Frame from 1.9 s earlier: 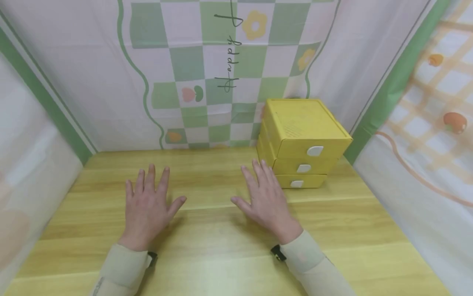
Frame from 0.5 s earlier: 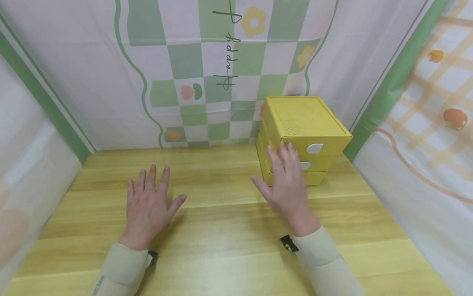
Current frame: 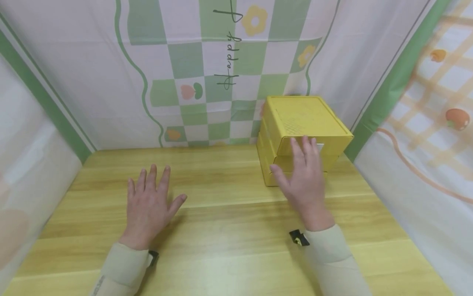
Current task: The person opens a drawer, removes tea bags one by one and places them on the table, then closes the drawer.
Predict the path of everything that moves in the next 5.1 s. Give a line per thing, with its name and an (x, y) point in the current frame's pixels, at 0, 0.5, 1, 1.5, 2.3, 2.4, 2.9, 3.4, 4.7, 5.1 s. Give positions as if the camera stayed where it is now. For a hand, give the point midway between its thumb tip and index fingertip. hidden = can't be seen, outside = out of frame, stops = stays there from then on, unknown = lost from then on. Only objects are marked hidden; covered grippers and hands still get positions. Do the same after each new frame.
yellow three-drawer cabinet: (302, 139) (302, 139) (302, 139) (302, 139) (302, 139) (302, 139) (302, 139) (301, 139) (292, 141) (288, 142)
yellow drawer with white handle: (318, 145) (318, 145) (318, 145) (318, 145) (318, 145) (318, 145) (312, 147) (312, 147) (301, 150) (296, 151)
right hand: (293, 153) (315, 144) (333, 133) (344, 126) (363, 123) (363, 123) (351, 125) (346, 130) (337, 135) (333, 136)

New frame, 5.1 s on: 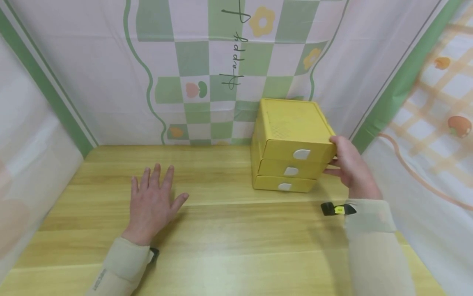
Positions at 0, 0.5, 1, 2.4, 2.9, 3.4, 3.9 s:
yellow three-drawer cabinet: (291, 143) (286, 144) (281, 145) (266, 146) (263, 146) (259, 147) (257, 148)
yellow drawer with white handle: (300, 152) (294, 153) (287, 154) (270, 156) (266, 156) (262, 157) (260, 158)
right hand: (336, 139) (331, 140) (325, 141) (309, 140) (306, 139) (302, 140) (299, 140)

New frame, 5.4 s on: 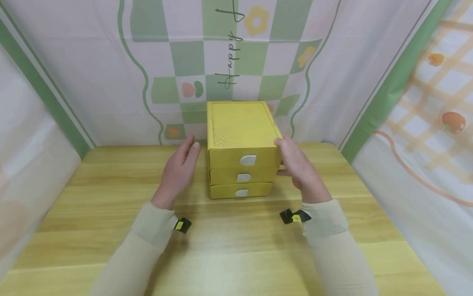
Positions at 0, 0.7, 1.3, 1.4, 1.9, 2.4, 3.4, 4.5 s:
yellow three-drawer cabinet: (243, 148) (239, 149) (234, 150) (232, 150) (229, 150) (225, 151) (218, 150) (217, 149)
yellow drawer with white handle: (245, 158) (240, 159) (235, 160) (234, 160) (230, 161) (226, 161) (219, 160) (218, 160)
left hand: (204, 139) (210, 131) (206, 129) (206, 130) (200, 129) (197, 130) (190, 129) (193, 131)
right hand: (283, 138) (279, 138) (273, 138) (272, 138) (269, 137) (266, 138) (258, 137) (256, 137)

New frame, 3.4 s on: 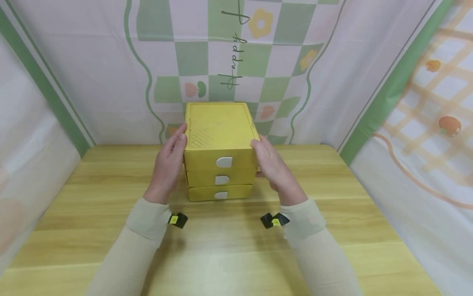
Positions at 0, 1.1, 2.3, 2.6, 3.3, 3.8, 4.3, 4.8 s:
right hand: (261, 138) (259, 137) (256, 135) (240, 147) (230, 160) (230, 162) (230, 162) (231, 169)

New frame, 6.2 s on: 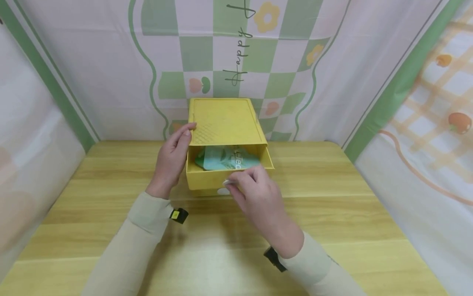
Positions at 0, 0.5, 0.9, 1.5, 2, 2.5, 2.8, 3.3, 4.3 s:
yellow drawer with white handle: (228, 169) (229, 171) (230, 173) (230, 175) (230, 176) (230, 175) (230, 174) (230, 177) (231, 179)
right hand: (238, 184) (239, 190) (239, 194) (240, 198) (241, 201) (240, 201) (240, 201) (240, 205) (240, 212)

